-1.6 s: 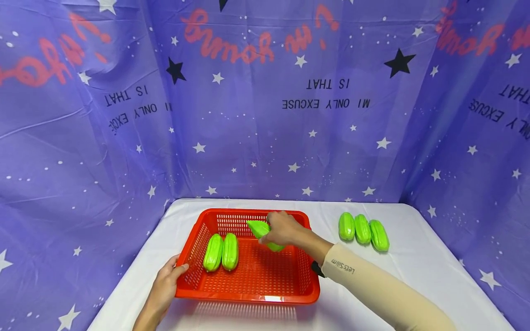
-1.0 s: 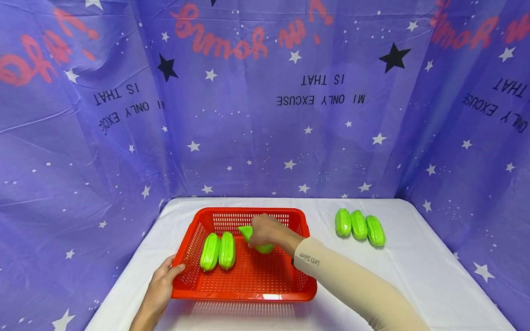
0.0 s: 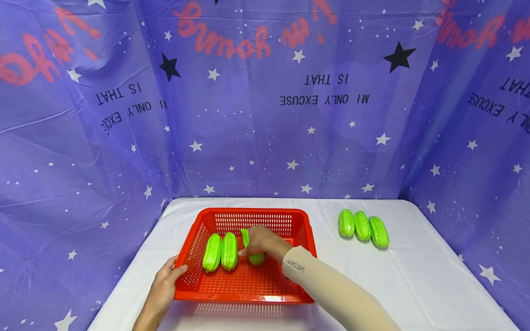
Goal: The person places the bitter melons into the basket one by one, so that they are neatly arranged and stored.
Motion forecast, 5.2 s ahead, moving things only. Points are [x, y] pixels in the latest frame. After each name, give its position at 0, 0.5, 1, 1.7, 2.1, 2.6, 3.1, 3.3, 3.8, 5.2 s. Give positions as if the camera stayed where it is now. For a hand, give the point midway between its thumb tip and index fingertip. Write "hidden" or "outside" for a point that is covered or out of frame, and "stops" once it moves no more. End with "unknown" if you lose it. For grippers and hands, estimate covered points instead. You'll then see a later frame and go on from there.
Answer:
right hand: [244, 253] [239, 255] [237, 251] [246, 251] [251, 247] [253, 239] [267, 223] [278, 218] [321, 217] [376, 226]

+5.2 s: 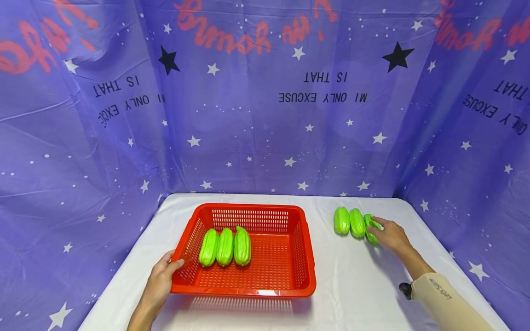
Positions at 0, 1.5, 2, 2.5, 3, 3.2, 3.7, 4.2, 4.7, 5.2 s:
green bitter melon: [373, 230] [372, 228] [374, 229] [369, 216] [352, 208] [347, 205] [322, 201] [296, 208] [277, 220] [266, 235]
right hand: [371, 223] [373, 228] [378, 228] [373, 217] [358, 208] [352, 205] [327, 201] [300, 207] [278, 221] [268, 237]

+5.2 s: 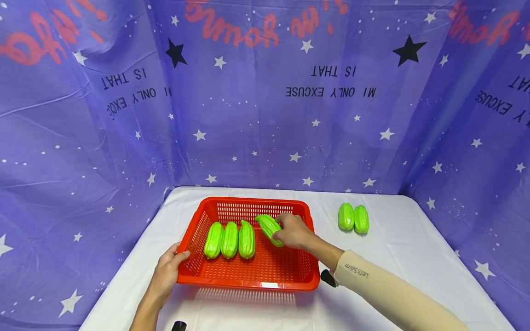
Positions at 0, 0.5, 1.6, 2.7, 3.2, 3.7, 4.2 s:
green bitter melon: [271, 230] [270, 234] [262, 238] stops
right hand: [273, 232] [271, 238] [262, 246] [265, 239] [275, 216] [321, 192] [350, 194]

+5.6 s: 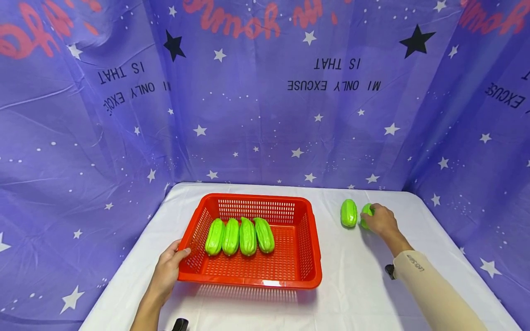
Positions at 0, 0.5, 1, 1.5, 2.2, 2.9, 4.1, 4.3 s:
green bitter melon: [367, 216] [369, 217] [364, 206] [328, 192] [290, 220] [282, 224] [283, 246] [282, 245]
right hand: [368, 211] [372, 213] [368, 201] [333, 186] [286, 212] [278, 221] [280, 240] [280, 242]

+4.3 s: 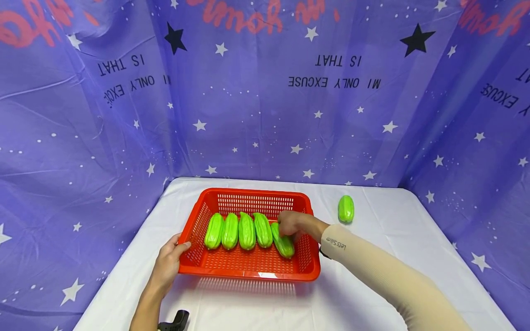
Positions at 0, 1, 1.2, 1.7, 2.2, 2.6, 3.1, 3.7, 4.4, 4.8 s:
right hand: [279, 236] [276, 230] [277, 230] [280, 230] [280, 228] [281, 227] [281, 210] [304, 186] [339, 190] [342, 195]

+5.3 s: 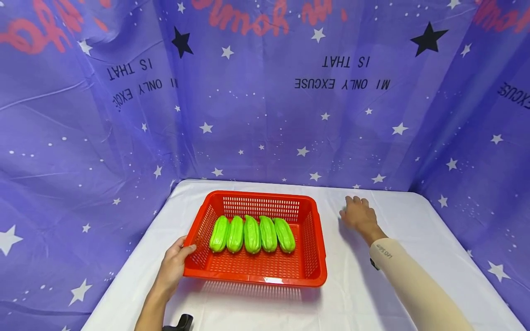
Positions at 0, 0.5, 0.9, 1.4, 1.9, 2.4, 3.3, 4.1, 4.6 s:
green bitter melon: [353, 209] [353, 205] [353, 209] [353, 214] [349, 216] [343, 215] [312, 209] [289, 217] [288, 221]
right hand: [345, 205] [345, 210] [349, 209] [352, 211] [350, 213] [346, 209] [313, 201] [289, 211] [288, 225]

